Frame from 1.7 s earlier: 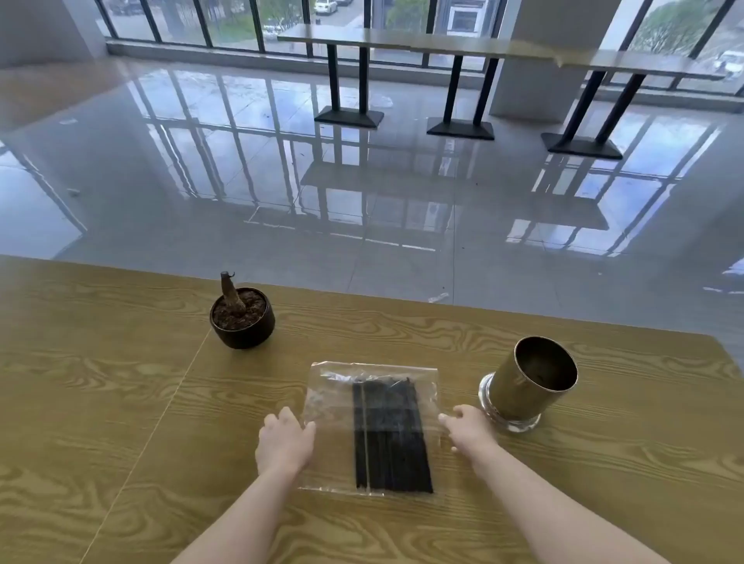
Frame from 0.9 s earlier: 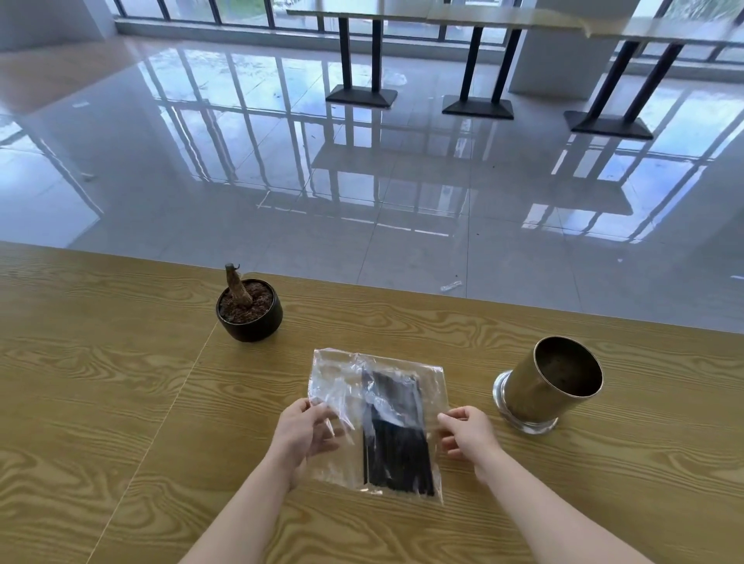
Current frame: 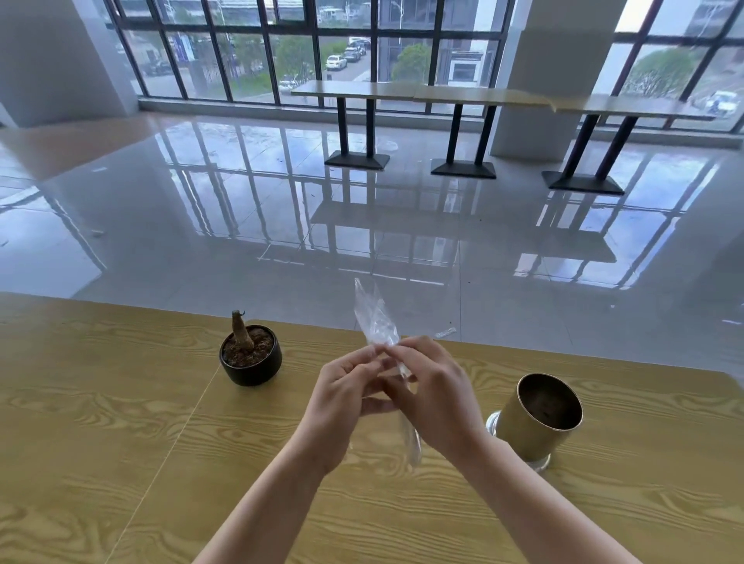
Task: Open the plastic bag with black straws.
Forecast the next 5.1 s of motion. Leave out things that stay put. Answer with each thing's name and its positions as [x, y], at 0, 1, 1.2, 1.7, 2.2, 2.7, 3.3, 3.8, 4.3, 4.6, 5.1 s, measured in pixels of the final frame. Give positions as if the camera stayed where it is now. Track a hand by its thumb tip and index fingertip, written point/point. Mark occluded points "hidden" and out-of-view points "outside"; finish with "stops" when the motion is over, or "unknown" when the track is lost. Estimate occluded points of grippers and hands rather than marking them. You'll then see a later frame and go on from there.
clear plastic bag: [388, 366] [387, 402] [405, 404] [380, 386] [416, 368] [426, 376] [426, 386] [419, 317] [404, 385] [394, 365] [389, 345]
bunch of black straws: [393, 436] [397, 456] [428, 464] [413, 430] [406, 429] [454, 415] [440, 453] [420, 368] [412, 432] [398, 389] [371, 415]
left hand: [378, 362]/[402, 351] [406, 371]/[389, 332] [385, 412]/[377, 341] [348, 386]/[358, 326] [326, 371]/[336, 346] [414, 362]/[372, 334] [455, 351]/[448, 342] [414, 347]/[408, 349] [374, 351]/[375, 309] [330, 335]/[337, 305] [352, 297]/[352, 273]
right hand: [384, 375]/[386, 348] [406, 341]/[398, 347] [411, 335]/[405, 337] [425, 390]/[449, 320] [503, 292]/[500, 310] [430, 319]/[429, 333] [442, 320]/[446, 336] [494, 306]/[502, 285] [444, 286]/[451, 301] [456, 284]/[474, 297] [515, 271]/[488, 273]

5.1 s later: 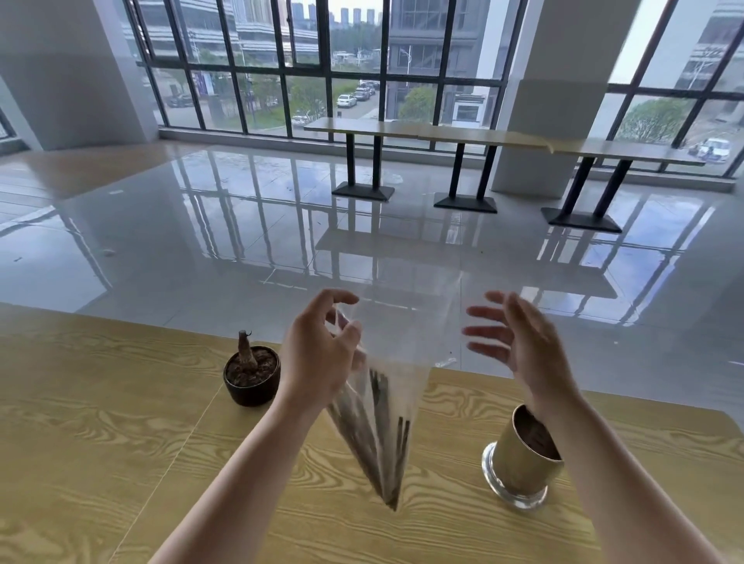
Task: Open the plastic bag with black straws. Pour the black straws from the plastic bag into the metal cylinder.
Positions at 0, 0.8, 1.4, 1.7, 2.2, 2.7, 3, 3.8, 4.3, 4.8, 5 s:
clear plastic bag: [389, 366] [385, 310] [361, 327] [385, 340] [379, 350] [368, 331] [363, 328] [369, 328] [365, 330] [332, 326] [361, 334]
bunch of black straws: [370, 433] [366, 385] [359, 379] [376, 385] [369, 384] [371, 381] [376, 383] [383, 385] [382, 387] [359, 382] [374, 385]
left hand: [357, 320]/[358, 298] [383, 210]/[364, 178] [268, 393]/[270, 365] [340, 309]/[350, 293] [354, 296]/[362, 294] [331, 313]/[337, 304] [321, 341]/[321, 317] [354, 353]/[349, 340] [320, 360]/[321, 348] [343, 348]/[346, 344] [363, 346]/[348, 340]
right hand: [505, 301]/[482, 303] [431, 378]/[420, 391] [439, 352]/[428, 357] [421, 367]/[406, 368] [404, 362]/[376, 364] [390, 365]/[375, 357] [392, 366]/[374, 361] [390, 365]/[369, 357] [384, 371]/[361, 379] [439, 372]/[400, 380] [446, 374]/[446, 345]

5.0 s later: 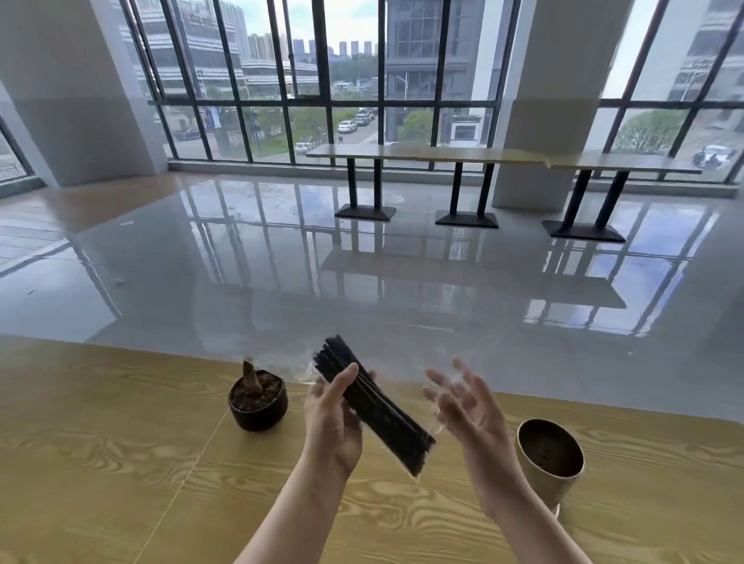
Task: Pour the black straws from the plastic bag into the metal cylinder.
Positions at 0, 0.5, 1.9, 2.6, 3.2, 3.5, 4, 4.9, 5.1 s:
clear plastic bag: [360, 355] [398, 366] [733, 425] outside [704, 410] [657, 387] [628, 373] [610, 349] [604, 348]
bunch of black straws: [374, 406] [421, 417] [733, 516] outside outside [687, 469] [593, 445] [578, 447] [578, 447]
left hand: [362, 367]/[348, 361] [369, 374]/[374, 358] [656, 440]/[661, 443] [727, 494]/[737, 498] [674, 471]/[699, 485] [644, 446]/[675, 465] [624, 433]/[653, 444] [596, 421]/[645, 445] [594, 423]/[638, 449]
right hand: [442, 392]/[443, 363] [515, 356]/[499, 359] outside outside outside outside outside outside/[735, 363] [741, 386]/[717, 367]

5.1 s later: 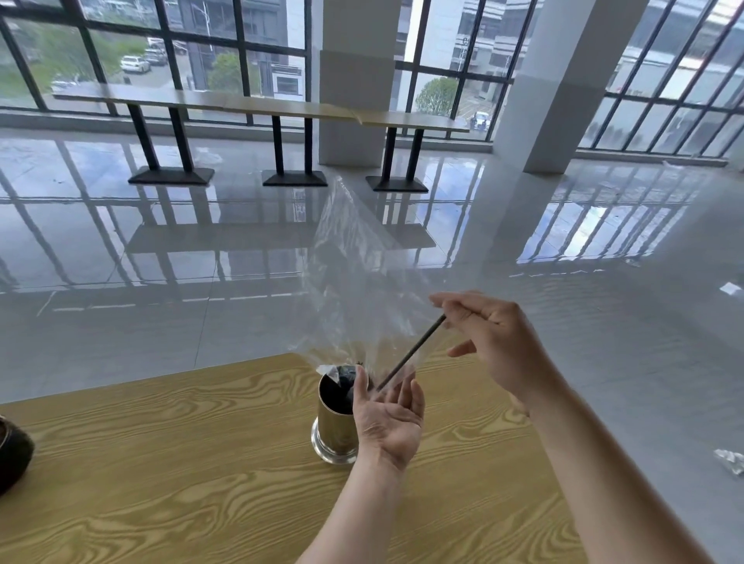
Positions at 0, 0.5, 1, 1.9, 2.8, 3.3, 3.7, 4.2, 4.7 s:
clear plastic bag: [363, 291] [374, 286] [380, 268] [397, 243] [355, 251] [182, 317] [118, 421] [116, 529] [118, 563]
left hand: [369, 361]/[406, 370] [367, 362]/[407, 371] [359, 367]/[399, 374] [373, 367]/[405, 370] [260, 310]/[260, 303] [23, 403]/[23, 396] outside outside outside
right hand: [445, 303]/[429, 291] [447, 300]/[451, 295] [467, 268]/[467, 269] [500, 221]/[500, 221] [507, 248]/[507, 248] [325, 321]/[324, 319] [248, 375]/[249, 370] [243, 492]/[245, 489] [252, 551]/[252, 540]

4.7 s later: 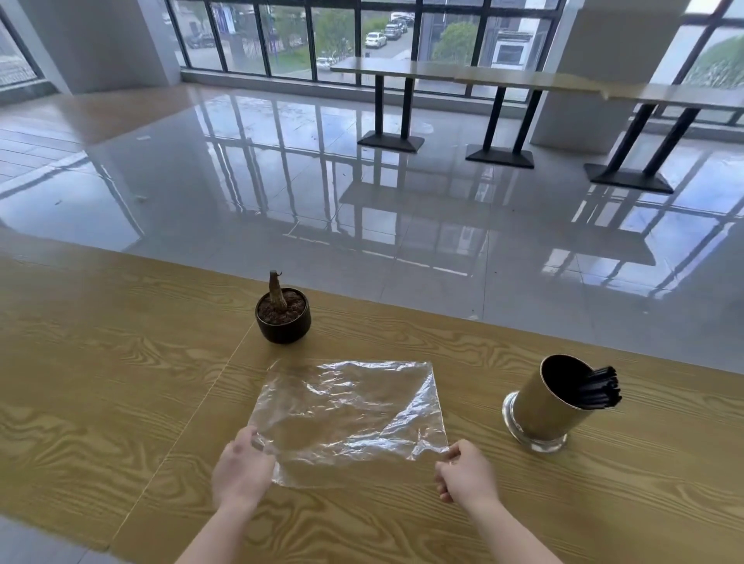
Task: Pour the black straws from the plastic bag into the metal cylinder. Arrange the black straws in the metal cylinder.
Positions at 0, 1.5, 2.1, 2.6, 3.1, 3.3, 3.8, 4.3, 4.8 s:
clear plastic bag: [349, 421] [347, 405] stops
bunch of black straws: [591, 391] [591, 391] [611, 378] [608, 375] [594, 376] [582, 381] [577, 385] stops
left hand: [268, 454]/[257, 430] [563, 402]/[547, 363] [569, 396]/[567, 366] [586, 400]/[569, 340] [589, 427]/[584, 374] [571, 405]/[569, 377] [570, 388]/[565, 382] [569, 399]/[559, 368] [561, 394]/[558, 369]
right hand: [446, 470]/[446, 462] [621, 404]/[647, 390] [602, 380]/[608, 372] [585, 417]/[601, 357] [571, 368]/[573, 365] [564, 378]/[570, 380] [590, 416]/[597, 379] [585, 376]/[586, 358] [581, 370]/[573, 362]

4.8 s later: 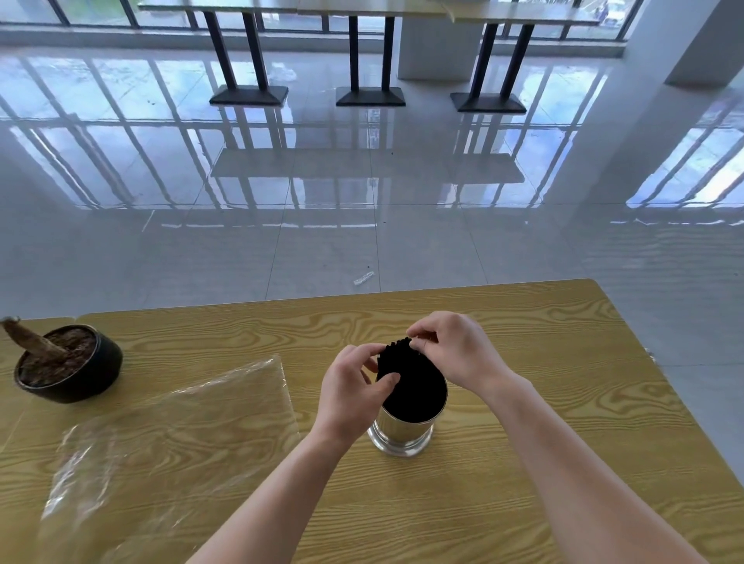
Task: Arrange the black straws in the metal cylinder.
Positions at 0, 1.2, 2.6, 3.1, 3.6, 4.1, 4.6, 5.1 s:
bunch of black straws: [403, 365] [421, 367] [421, 375] [410, 386] [404, 374] stops
left hand: [396, 375]/[391, 347] [399, 349]/[403, 348] [421, 325]/[434, 322] [352, 349]/[355, 338] [378, 372]/[366, 348] [389, 361]/[387, 349] [388, 354]/[386, 347] [389, 355]/[392, 351]
right hand: [414, 340]/[408, 331] [455, 273]/[450, 270] [415, 279]/[411, 256] [494, 291]/[501, 276] [423, 367]/[426, 369] [420, 366]/[429, 350] [397, 349]/[387, 320] [403, 349]/[398, 345]

